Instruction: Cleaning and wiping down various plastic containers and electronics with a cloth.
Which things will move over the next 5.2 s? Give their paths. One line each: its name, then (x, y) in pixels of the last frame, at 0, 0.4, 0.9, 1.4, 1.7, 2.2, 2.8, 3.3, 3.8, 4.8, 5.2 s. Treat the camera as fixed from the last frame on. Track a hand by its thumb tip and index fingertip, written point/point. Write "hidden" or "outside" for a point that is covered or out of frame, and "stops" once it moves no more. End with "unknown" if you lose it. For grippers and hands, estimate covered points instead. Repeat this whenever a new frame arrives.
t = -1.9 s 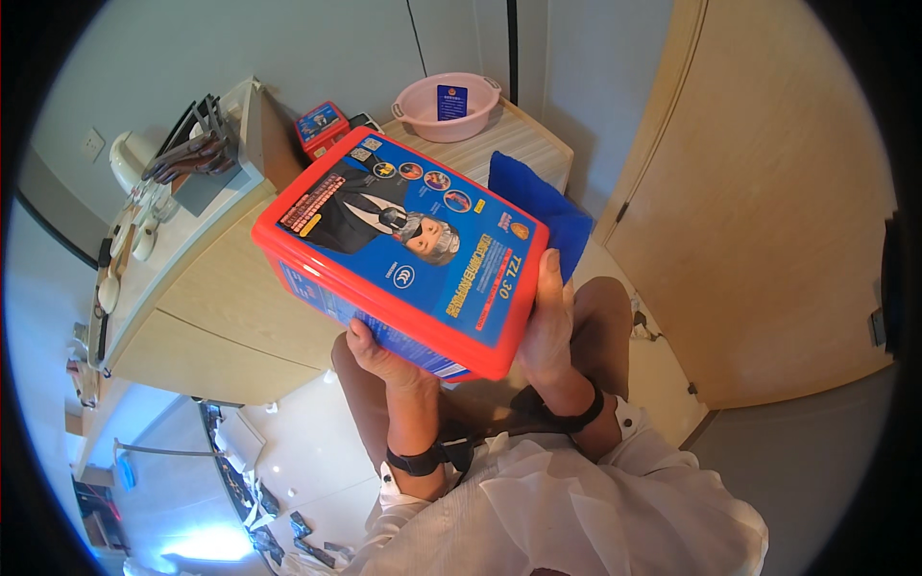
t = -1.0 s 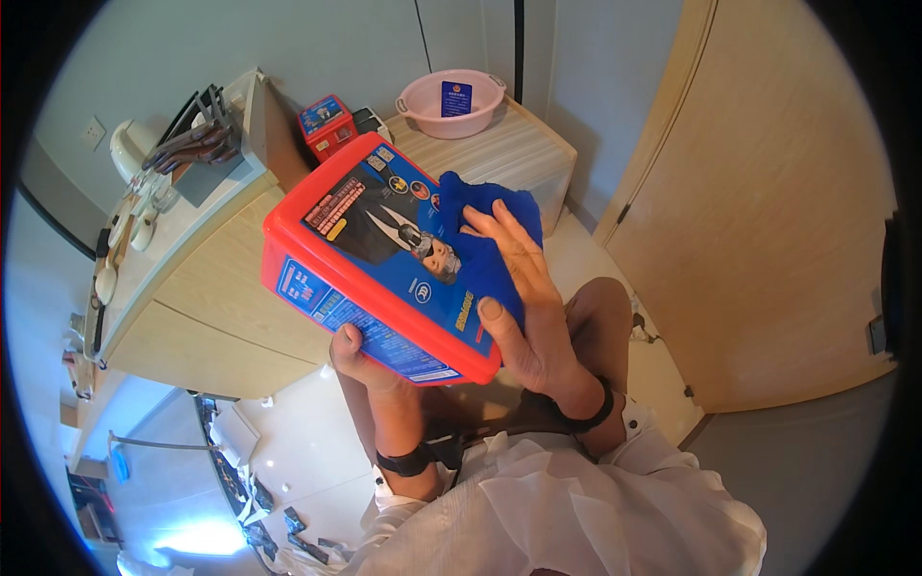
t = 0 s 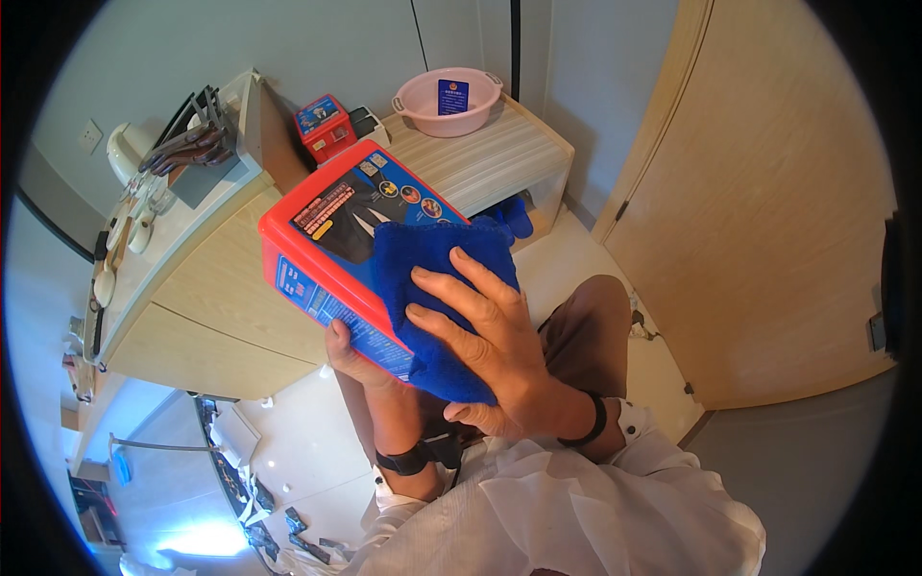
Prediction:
red plastic respirator box with blue labels: (372, 259) (374, 270) (386, 281) (399, 285) (405, 297) (420, 310) (410, 307) (406, 320) (408, 299) (398, 274) (386, 275)
blue cleaning cloth: (444, 300) (457, 282) (460, 261) (460, 244) (462, 235) (474, 229) (469, 250) (445, 247) (418, 295) (449, 318) (454, 304)
left hand: (320, 327)/(352, 263) (309, 329)/(348, 266) (309, 325)/(373, 269) (325, 328)/(372, 273) (333, 333)/(377, 291) (353, 336)/(397, 297) (353, 347)/(385, 287) (363, 348)/(398, 299) (374, 339)/(374, 310) (340, 288)/(377, 263) (352, 287)/(377, 252)
right hand: (435, 409)/(416, 310) (444, 385)/(426, 290) (448, 373)/(430, 268) (445, 361)/(429, 251) (441, 344)/(429, 238) (445, 323)/(441, 212) (439, 374)/(429, 259) (431, 374)/(414, 240) (406, 405)/(374, 315) (420, 399)/(420, 342) (427, 376)/(433, 304)

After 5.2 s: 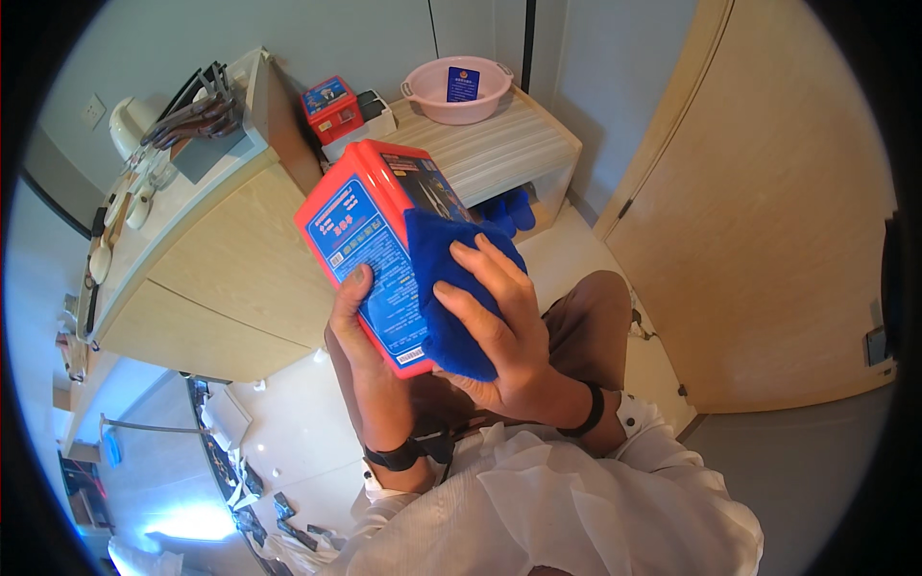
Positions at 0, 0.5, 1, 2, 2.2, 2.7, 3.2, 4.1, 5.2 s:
red plastic respirator box with blue labels: (392, 256) (397, 256) (428, 256) (391, 276) (387, 280) (401, 285) (435, 299) (419, 297) (434, 287)
blue cleaning cloth: (464, 288) (502, 273) (542, 284) (508, 299) (496, 296) (467, 251) (486, 183) (451, 227) (496, 203)
left hand: (357, 266)/(383, 233) (324, 280)/(362, 235) (350, 278)/(369, 246) (354, 298)/(383, 278) (350, 304)/(378, 281) (337, 307)/(373, 276) (343, 288)/(400, 263) (366, 298)/(395, 259) (388, 303)/(395, 258)
right hand: (431, 361)/(443, 287) (471, 335)/(494, 270) (511, 329)/(537, 253) (485, 377)/(505, 281) (469, 394)/(488, 284) (454, 391)/(438, 251) (441, 299)/(436, 166) (426, 363)/(399, 250) (460, 297)/(468, 186)

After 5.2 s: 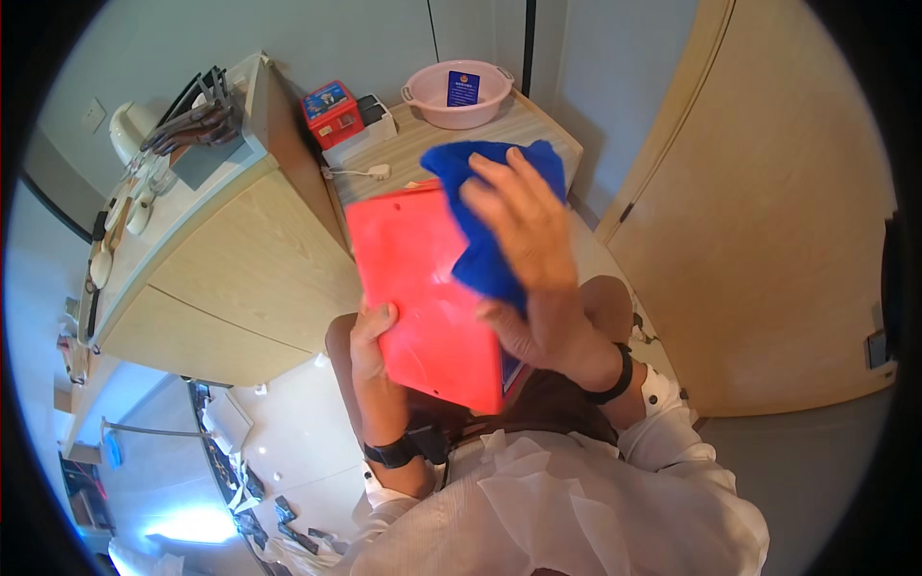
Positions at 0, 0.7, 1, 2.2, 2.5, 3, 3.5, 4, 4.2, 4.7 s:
red plastic respirator box with blue labels: (432, 295) (398, 256) (409, 246) (409, 242) (419, 240) (425, 238) (419, 242) (430, 246) (418, 248) (408, 248)
blue cleaning cloth: (493, 213) (444, 330) (456, 315) (472, 252) (459, 254) (424, 317) (451, 304) (466, 278) (463, 288) (487, 310)
left hand: (386, 312)/(394, 265) (326, 286)/(367, 262) (347, 269)/(390, 254) (346, 275)/(385, 233) (360, 260)/(397, 233) (355, 343)/(390, 314) (358, 267)/(396, 239) (367, 262)/(405, 233) (358, 263)/(393, 234) (368, 259)/(391, 242)
right hand: (457, 309)/(465, 196) (416, 422)/(403, 383) (417, 366)/(396, 356) (418, 324)/(413, 270) (412, 319)/(397, 270) (413, 371)/(380, 356) (440, 346)/(415, 327) (442, 336)/(442, 285) (447, 335)/(443, 292) (484, 294)/(497, 254)

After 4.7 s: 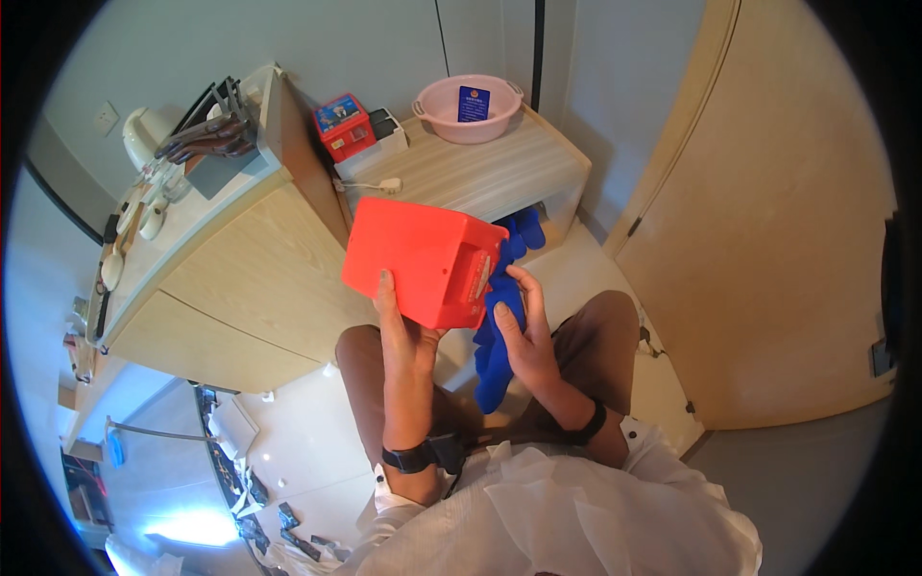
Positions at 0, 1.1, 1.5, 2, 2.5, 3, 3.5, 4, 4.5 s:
red plastic respirator box with blue labels: (422, 262) (429, 199) (417, 126) (409, 106) (416, 108) (409, 189) (427, 213) (408, 218) (407, 183)
blue cleaning cloth: (498, 324) (478, 285) (451, 193) (427, 156) (461, 146) (458, 185) (460, 234) (493, 213) (462, 228)
left hand: (384, 272)/(406, 256) (429, 222)/(375, 214) (445, 167)/(400, 153) (433, 215)/(418, 196) (405, 200)/(391, 196) (373, 194)/(411, 187) (387, 209)/(404, 213) (363, 221)/(385, 214) (384, 190)/(372, 188)
right hand: (495, 309)/(509, 270) (484, 215)/(470, 213) (456, 122)/(442, 127) (420, 100)/(442, 110) (435, 110)/(470, 106) (454, 222)/(419, 202) (447, 269)/(427, 265) (473, 226)/(482, 181) (458, 173)/(448, 185)

